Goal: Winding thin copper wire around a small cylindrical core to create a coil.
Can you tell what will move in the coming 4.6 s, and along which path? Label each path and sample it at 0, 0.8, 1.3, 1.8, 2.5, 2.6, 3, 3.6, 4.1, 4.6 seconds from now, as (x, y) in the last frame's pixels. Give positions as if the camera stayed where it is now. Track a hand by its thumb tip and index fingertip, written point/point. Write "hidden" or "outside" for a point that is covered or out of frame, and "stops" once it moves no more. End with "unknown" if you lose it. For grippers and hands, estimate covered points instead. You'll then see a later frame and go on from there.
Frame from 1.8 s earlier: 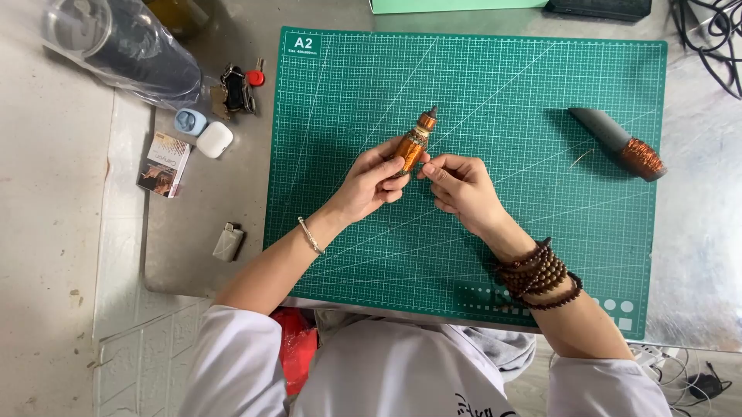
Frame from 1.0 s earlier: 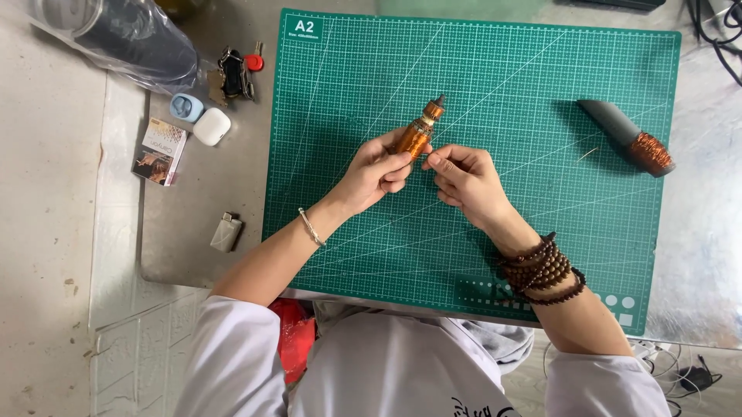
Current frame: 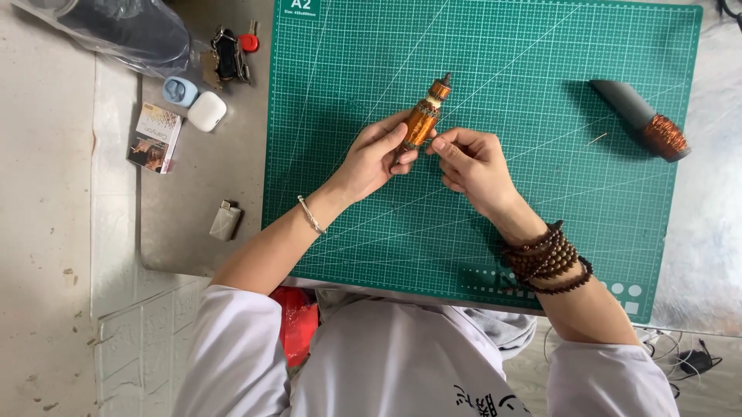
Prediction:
left hand: (406, 126)/(428, 110) (417, 144)/(431, 117) (416, 135)/(431, 108) (413, 138)/(427, 112) (414, 134)/(429, 109) (416, 144)/(428, 111) (415, 137)/(428, 111) (414, 140)/(425, 111) (418, 140)/(429, 111) (416, 130)/(429, 104)

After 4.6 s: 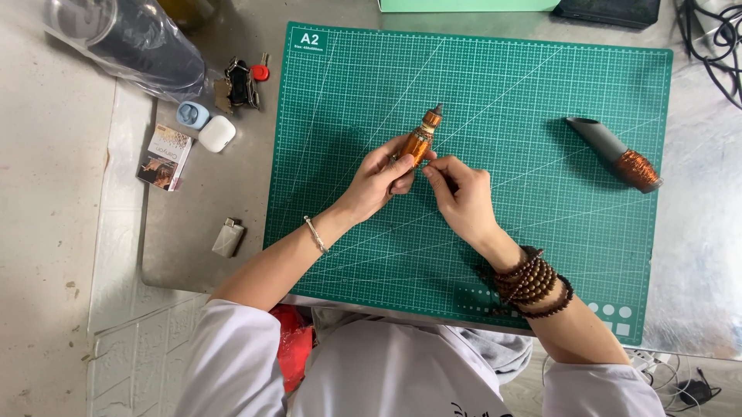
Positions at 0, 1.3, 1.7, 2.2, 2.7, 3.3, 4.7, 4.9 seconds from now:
gray tube spool of copper wire: (616, 152) (616, 152) (616, 152) (610, 157) (605, 156) stops
left hand: (415, 154)/(427, 131) (407, 153)/(426, 135) (408, 155)/(424, 137) (405, 165)/(425, 140) (404, 164)/(424, 140) (405, 154)/(423, 139) (418, 161)/(427, 138) (416, 158)/(428, 137)

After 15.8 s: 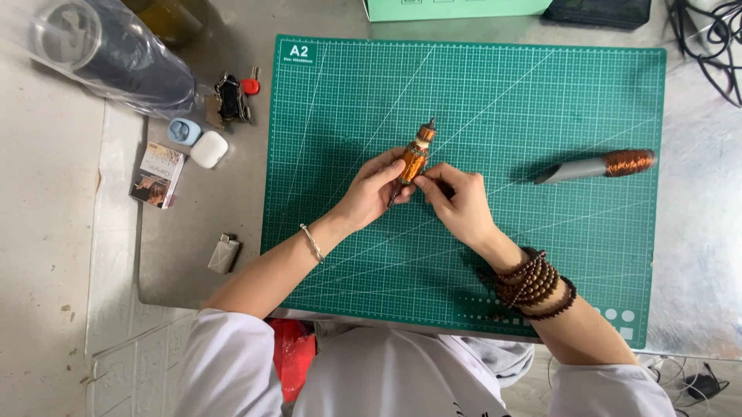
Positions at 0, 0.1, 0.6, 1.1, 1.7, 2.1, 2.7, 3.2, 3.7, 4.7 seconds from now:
copper-wound cylindrical core: (413, 161) (414, 159) (414, 160) (412, 161) (412, 160) (413, 162) (416, 162) (415, 160) (413, 160) (399, 148)
left hand: (402, 163)/(419, 153) (405, 165)/(420, 154) (404, 164)/(421, 147) (405, 176)/(423, 151) (405, 173)/(422, 152) (413, 178)/(423, 158) (407, 170)/(421, 148) (404, 164)/(419, 146) (412, 178)/(417, 148) (395, 158)/(407, 138)
right hand: (419, 179)/(419, 187) (419, 179)/(418, 187) (418, 180)/(419, 189) (421, 183)/(420, 190) (421, 183)/(421, 189) (423, 183)/(421, 190) (421, 185)/(422, 186) (422, 182)/(422, 186) (423, 182)/(422, 187) (437, 182)/(436, 182)

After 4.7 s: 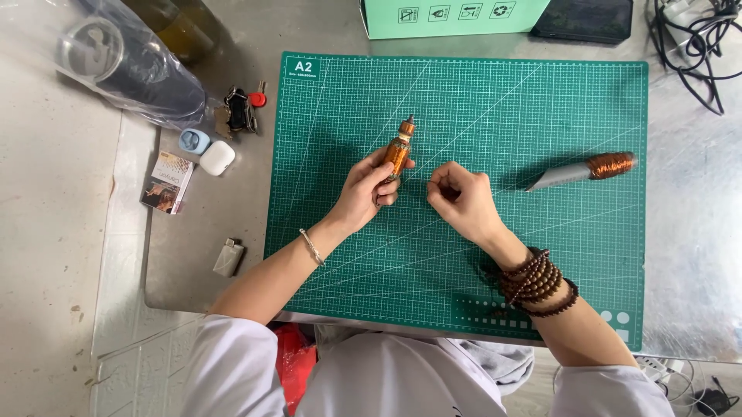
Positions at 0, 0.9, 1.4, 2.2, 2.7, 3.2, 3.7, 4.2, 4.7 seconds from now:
copper-wound cylindrical core: (397, 155) (405, 162) (391, 153) (356, 134) (383, 146) (402, 161) (409, 167) stops
left hand: (393, 165)/(405, 146) (399, 175)/(412, 149) (385, 165)/(399, 143) (354, 146)/(365, 126) (382, 160)/(389, 133) (398, 171)/(410, 149) (403, 183)/(415, 160) (405, 179)/(418, 161) (402, 174)/(416, 161)
right hand: (433, 187)/(432, 187) (455, 178)/(457, 183) (468, 169)/(471, 173) (483, 161)/(485, 166) (408, 191)/(410, 152) (414, 184)/(413, 187) (420, 182)/(418, 189) (417, 188)/(416, 191) (417, 188)/(414, 190)

